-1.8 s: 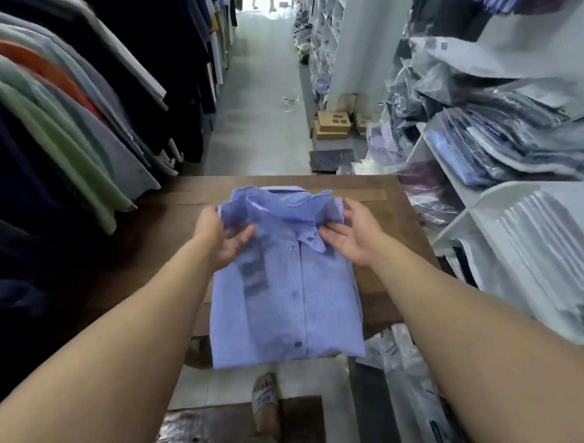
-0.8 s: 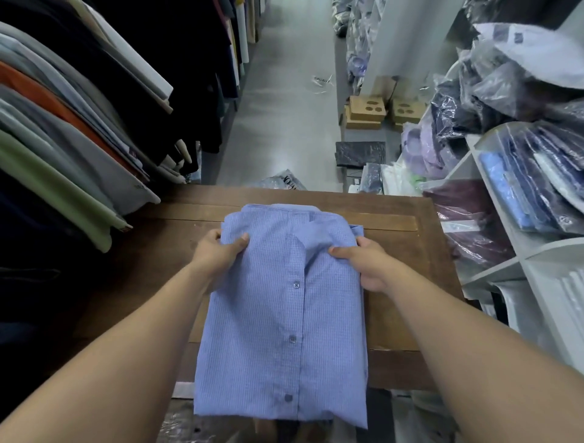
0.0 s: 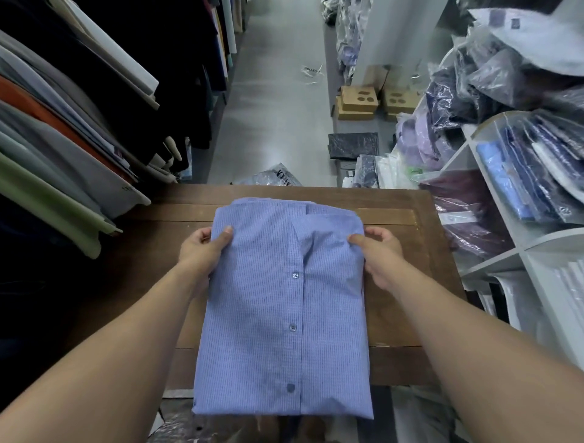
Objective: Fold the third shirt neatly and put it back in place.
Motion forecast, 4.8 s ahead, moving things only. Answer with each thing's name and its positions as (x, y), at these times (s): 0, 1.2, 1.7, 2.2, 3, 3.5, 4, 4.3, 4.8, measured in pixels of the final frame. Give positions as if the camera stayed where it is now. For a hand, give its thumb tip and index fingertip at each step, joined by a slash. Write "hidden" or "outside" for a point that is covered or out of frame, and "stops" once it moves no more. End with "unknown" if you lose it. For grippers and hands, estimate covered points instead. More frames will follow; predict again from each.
light blue button-up shirt: (287, 304) (288, 309) (289, 311) (290, 311) (289, 317) (297, 312) (299, 313) (297, 314) (296, 309)
left hand: (231, 225)/(227, 233) (226, 274)/(217, 281) (218, 309)/(210, 313) (210, 325)/(207, 325) (242, 276)/(238, 273) (304, 261)/(283, 245) (279, 229)/(275, 246) (295, 250)/(288, 254) (295, 246)/(282, 249)
right hand: (348, 235)/(360, 231) (352, 277)/(369, 269) (358, 307)/(371, 296) (365, 331)/(375, 311) (347, 305)/(350, 283) (315, 269)/(302, 248) (312, 261)/(308, 252) (308, 252)/(311, 241) (315, 279)/(318, 274)

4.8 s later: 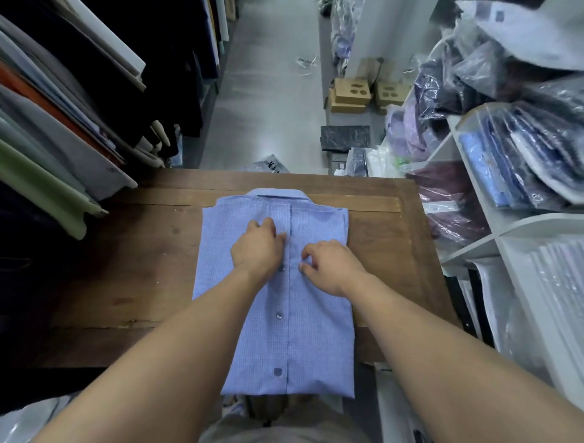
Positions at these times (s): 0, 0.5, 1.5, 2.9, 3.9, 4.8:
light blue button-up shirt: (281, 290) (274, 293) (274, 297) (230, 304) (242, 290) (245, 300)
left hand: (280, 230)/(268, 233) (212, 251)/(189, 249) (234, 266)/(232, 253) (175, 252)/(167, 255) (172, 271)/(132, 275) (189, 281)/(153, 274)
right hand: (299, 261)/(303, 257) (315, 267)/(329, 255) (224, 238)/(241, 253) (276, 263)/(271, 261) (300, 290)/(316, 295) (301, 279)/(306, 291)

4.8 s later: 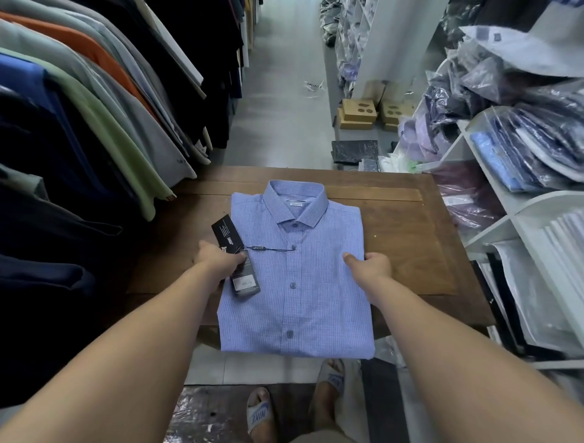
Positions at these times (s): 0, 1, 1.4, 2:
light blue button-up shirt: (295, 271) (310, 280) (411, 298) outside
left hand: (246, 255)/(212, 250) (282, 227)/(280, 227) (393, 236)/(398, 231) outside
right hand: (344, 251)/(348, 263) (373, 258)/(367, 248) (507, 303)/(501, 286) outside

